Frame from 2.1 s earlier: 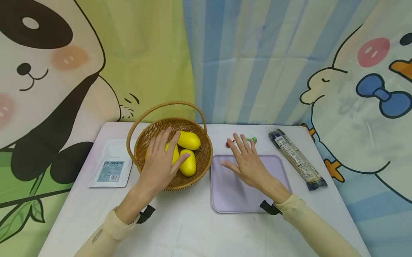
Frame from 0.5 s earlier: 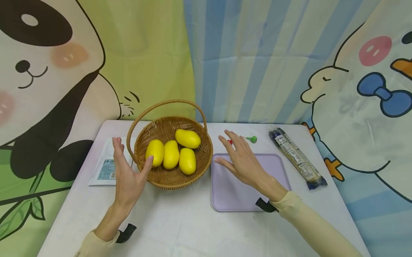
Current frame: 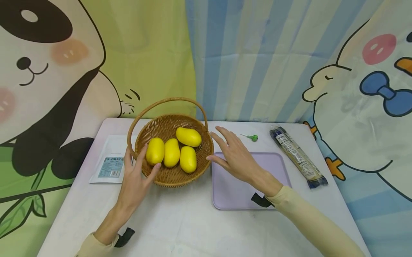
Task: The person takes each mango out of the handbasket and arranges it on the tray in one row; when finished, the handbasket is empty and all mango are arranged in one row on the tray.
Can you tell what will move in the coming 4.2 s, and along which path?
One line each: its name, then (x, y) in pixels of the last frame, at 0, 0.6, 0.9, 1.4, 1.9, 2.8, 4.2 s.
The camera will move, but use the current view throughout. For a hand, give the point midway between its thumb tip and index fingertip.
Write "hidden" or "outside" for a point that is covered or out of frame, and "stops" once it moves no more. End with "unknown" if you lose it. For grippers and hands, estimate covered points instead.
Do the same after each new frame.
yellow mango: (189, 137) (189, 137) (189, 137) (186, 138) (185, 136) (184, 133) (221, 138)
right hand: (208, 146) (188, 141) (184, 139) (182, 139) (183, 140) (182, 138) (218, 146)

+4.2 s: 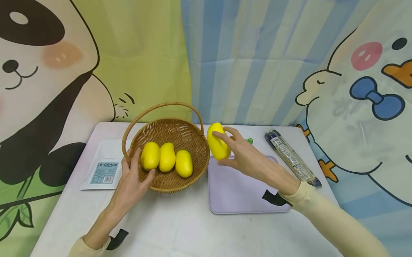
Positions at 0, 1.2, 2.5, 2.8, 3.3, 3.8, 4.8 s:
yellow mango: (218, 141) (222, 169) (219, 173) stops
right hand: (214, 150) (217, 172) (216, 176) (217, 173) (217, 153) (195, 145) (171, 155)

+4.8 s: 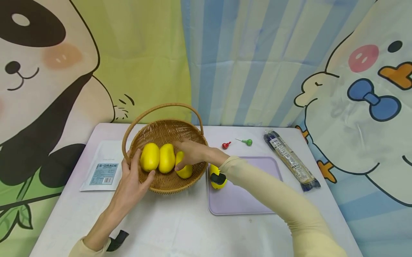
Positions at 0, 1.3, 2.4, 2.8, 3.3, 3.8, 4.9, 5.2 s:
yellow mango: (183, 165) (183, 165) (185, 150) (198, 144) (215, 139) (230, 143) (239, 167) (239, 168)
right hand: (171, 156) (175, 166) (177, 149) (190, 144) (207, 141) (224, 144) (232, 168) (232, 170)

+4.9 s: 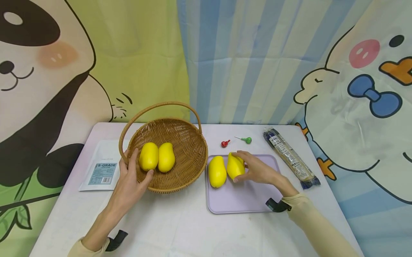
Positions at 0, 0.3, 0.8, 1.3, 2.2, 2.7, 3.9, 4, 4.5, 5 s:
right hand: (231, 167) (231, 169) (231, 170) (231, 163) (188, 144) (164, 146) (157, 159) stops

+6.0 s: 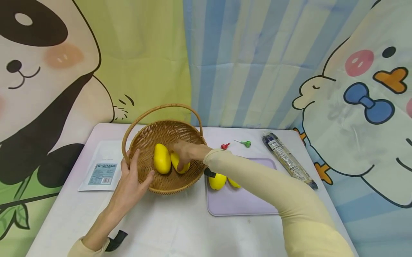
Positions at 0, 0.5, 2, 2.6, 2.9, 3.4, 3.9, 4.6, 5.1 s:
yellow mango: (179, 161) (185, 156) (252, 155) (255, 168) (254, 170) (254, 170) (253, 170) (251, 160) (251, 160)
right hand: (171, 160) (177, 156) (249, 155) (252, 168) (252, 170) (251, 171) (253, 170) (237, 150) (189, 146)

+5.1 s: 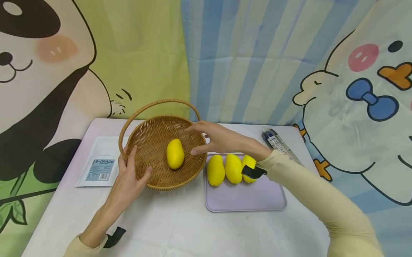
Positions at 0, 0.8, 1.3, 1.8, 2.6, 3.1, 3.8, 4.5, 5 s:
yellow mango: (175, 153) (175, 153) (175, 156) (173, 155) (170, 149) (182, 144) (226, 139) (268, 151) (270, 163)
right hand: (187, 143) (164, 145) (163, 152) (165, 156) (161, 149) (174, 144) (222, 143) (265, 151) (268, 162)

